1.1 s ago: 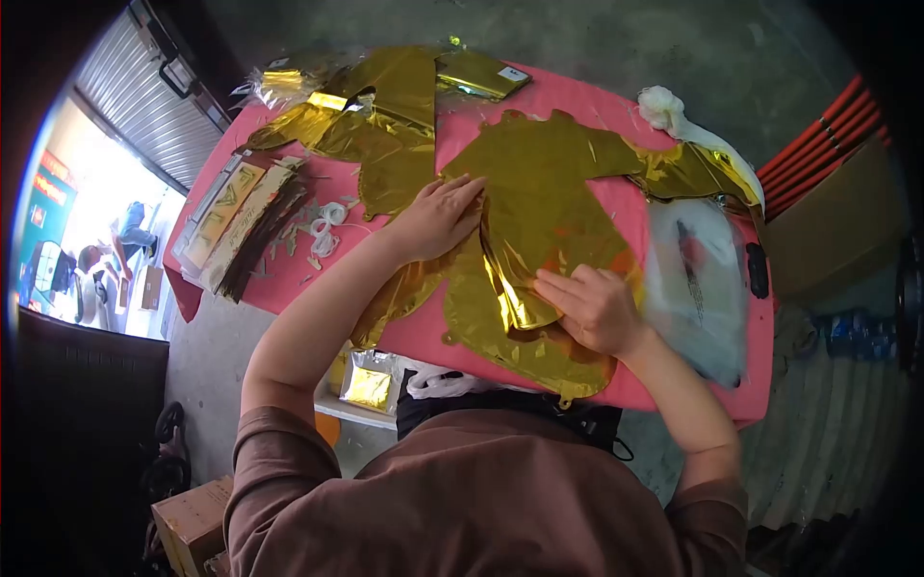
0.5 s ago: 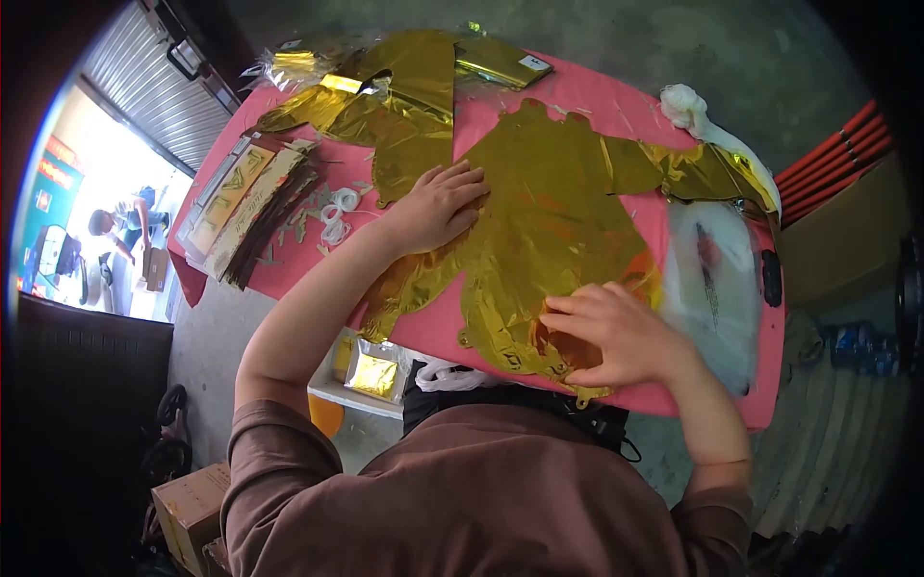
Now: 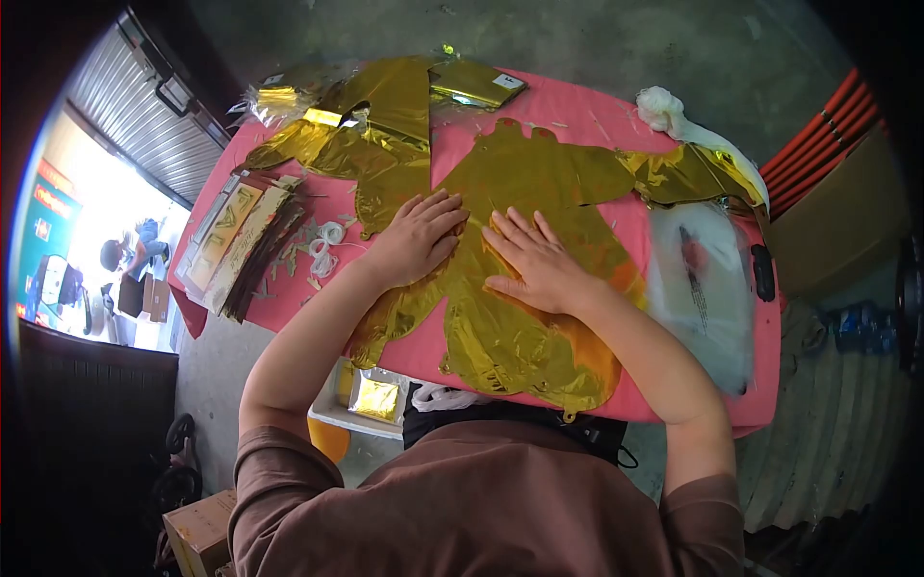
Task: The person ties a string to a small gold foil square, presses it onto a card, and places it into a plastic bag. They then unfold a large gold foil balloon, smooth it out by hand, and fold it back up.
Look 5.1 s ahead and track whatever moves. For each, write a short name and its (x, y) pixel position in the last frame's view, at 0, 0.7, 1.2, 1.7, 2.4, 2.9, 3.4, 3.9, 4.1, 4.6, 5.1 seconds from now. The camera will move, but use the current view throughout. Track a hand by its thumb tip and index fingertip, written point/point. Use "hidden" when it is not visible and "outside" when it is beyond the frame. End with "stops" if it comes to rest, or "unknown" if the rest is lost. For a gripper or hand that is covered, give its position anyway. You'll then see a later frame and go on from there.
left hand: (452, 240)/(464, 212) (451, 248)/(458, 223) (438, 337)/(446, 321) (433, 338)/(441, 321) (422, 345)/(438, 328) (448, 206)/(451, 194) (464, 188)/(473, 172) (464, 218)/(469, 198) (464, 223)/(470, 199) (463, 220)/(470, 198) (528, 192)/(534, 186)

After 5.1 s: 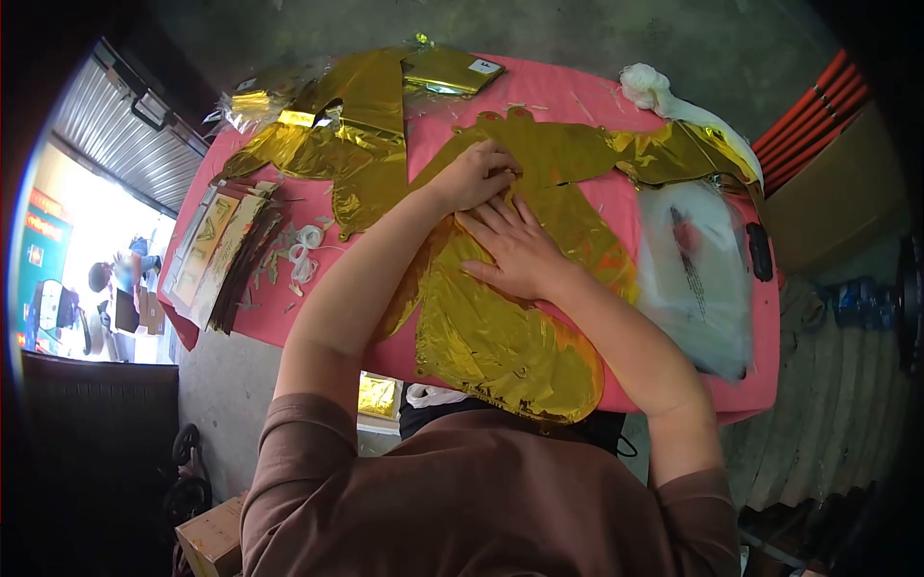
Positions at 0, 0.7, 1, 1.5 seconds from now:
right hand: (466, 265)/(463, 209) (581, 220)/(597, 207) (573, 203)/(567, 199) (523, 341)/(523, 311)

